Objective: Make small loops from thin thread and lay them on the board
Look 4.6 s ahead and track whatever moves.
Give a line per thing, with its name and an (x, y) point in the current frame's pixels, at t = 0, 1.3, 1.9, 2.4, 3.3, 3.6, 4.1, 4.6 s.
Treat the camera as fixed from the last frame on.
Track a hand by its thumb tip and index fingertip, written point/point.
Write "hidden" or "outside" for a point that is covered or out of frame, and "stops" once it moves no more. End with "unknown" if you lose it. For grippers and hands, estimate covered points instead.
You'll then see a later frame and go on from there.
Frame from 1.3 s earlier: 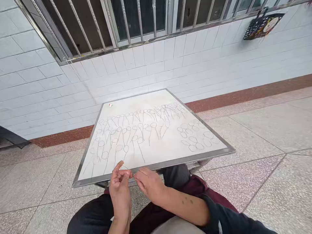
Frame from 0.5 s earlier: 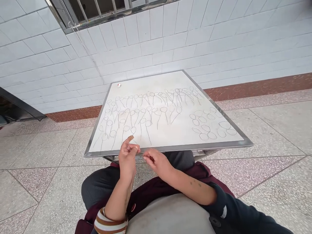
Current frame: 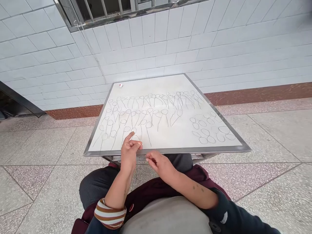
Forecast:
thin thread loop with tail: (136, 139) (165, 118) stops
thin thread loop with tail: (203, 140) (203, 140) (204, 136) (185, 122) (156, 134) (152, 137) (152, 142) (152, 141)
left hand: (141, 141)/(135, 132) (149, 150)/(148, 144) (155, 147)/(153, 142) (158, 140)/(155, 134) (154, 133)/(150, 126) (150, 139)/(145, 131) (150, 140)/(147, 133) (149, 140)/(143, 131)
right hand: (149, 160)/(147, 160) (168, 133)/(166, 132) (206, 134)/(203, 134) (192, 128)/(189, 129) (159, 135)/(159, 136) (155, 140)/(154, 140) (154, 145)/(153, 142) (155, 144)/(152, 140)

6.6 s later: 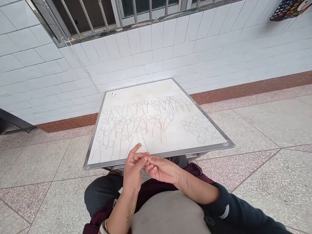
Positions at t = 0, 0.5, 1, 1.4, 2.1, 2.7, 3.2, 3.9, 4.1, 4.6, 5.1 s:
thin thread loop with tail: (147, 157) (139, 149) (136, 150) (135, 148) (135, 148) (135, 149) (131, 150) (127, 152) (125, 152) (125, 154) (140, 161)
left hand: (146, 156)/(140, 144) (141, 151)/(132, 141) (136, 150)/(128, 143) (137, 148)/(126, 143) (138, 148)/(128, 142) (138, 150)/(130, 143) (133, 151)/(125, 145) (129, 153)/(120, 147) (127, 153)/(118, 146) (129, 157)/(120, 147) (144, 164)/(136, 150)
right hand: (148, 158)/(146, 157) (146, 160)/(145, 156) (145, 160)/(142, 161) (141, 154)/(143, 154) (142, 154)/(141, 154) (144, 155)/(141, 156) (146, 157)/(143, 158) (152, 161)/(147, 162) (153, 163)/(147, 163) (157, 167)/(149, 167) (141, 163)/(139, 162)

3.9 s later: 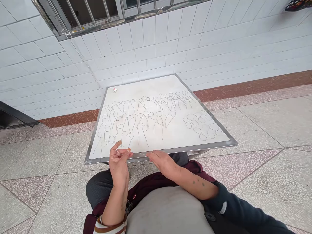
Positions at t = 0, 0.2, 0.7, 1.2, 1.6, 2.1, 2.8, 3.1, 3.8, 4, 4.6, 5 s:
thin thread loop with tail: (127, 148) (126, 148) (126, 149) (140, 156) (144, 157) (145, 158) (143, 157) (143, 156) (143, 159) stops
left hand: (129, 149)/(120, 142) (128, 149)/(119, 142) (129, 152)/(120, 143) (144, 159)/(136, 146) (145, 159)/(136, 146) (145, 162)/(137, 149) (144, 163)/(139, 150) (144, 162)/(140, 150) (142, 162)/(136, 150) (142, 162)/(137, 151) (143, 162)/(138, 151) (145, 163)/(140, 151)
right hand: (152, 157)/(147, 158) (154, 159)/(148, 159) (158, 163)/(149, 163) (141, 158)/(139, 157) (144, 153)/(145, 154) (144, 154)/(144, 152) (142, 155)/(145, 154) (143, 153)/(147, 154) (146, 151)/(144, 153) (147, 154)/(145, 154) (149, 151)/(148, 153) (148, 150)/(144, 156)

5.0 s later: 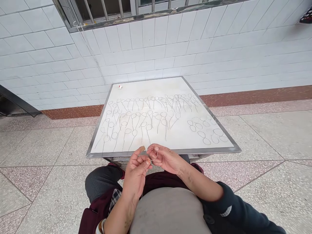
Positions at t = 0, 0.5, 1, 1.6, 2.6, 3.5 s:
thin thread loop with tail: (149, 157) (148, 157) (147, 155) (143, 158) (174, 123) (177, 118)
left hand: (150, 160)/(145, 148) (149, 160)/(145, 149) (147, 159)/(143, 149) (141, 150)/(135, 143) (131, 159)/(127, 153) (129, 160)/(127, 154)
right hand: (154, 147)/(149, 153) (154, 147)/(148, 152) (153, 146)/(147, 151) (145, 160)/(143, 156) (175, 132)/(173, 131) unknown

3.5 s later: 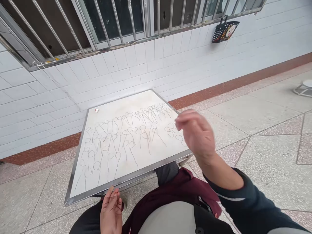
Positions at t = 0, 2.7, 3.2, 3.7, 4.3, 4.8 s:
thin thread loop: (185, 145) (185, 145) (185, 145) (185, 145) (184, 143) (156, 160)

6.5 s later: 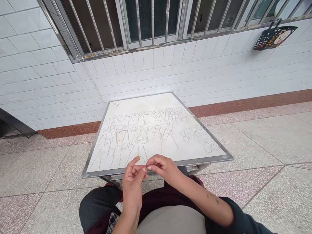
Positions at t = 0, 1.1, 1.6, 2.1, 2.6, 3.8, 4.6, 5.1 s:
thin thread loop: (146, 166) (134, 158) (133, 158) (130, 159) (143, 162) (132, 157) (142, 169) (144, 168)
left hand: (145, 167)/(139, 158) (136, 162)/(130, 153) (136, 162)/(130, 154) (131, 161)/(125, 153) (146, 168)/(136, 154) (132, 167)/(128, 158) (142, 172)/(138, 161) (147, 177)/(137, 161)
right hand: (149, 167)/(148, 168) (153, 172)/(155, 173) (145, 180)/(145, 180) (148, 183)/(139, 179) (145, 163)/(143, 164) unknown

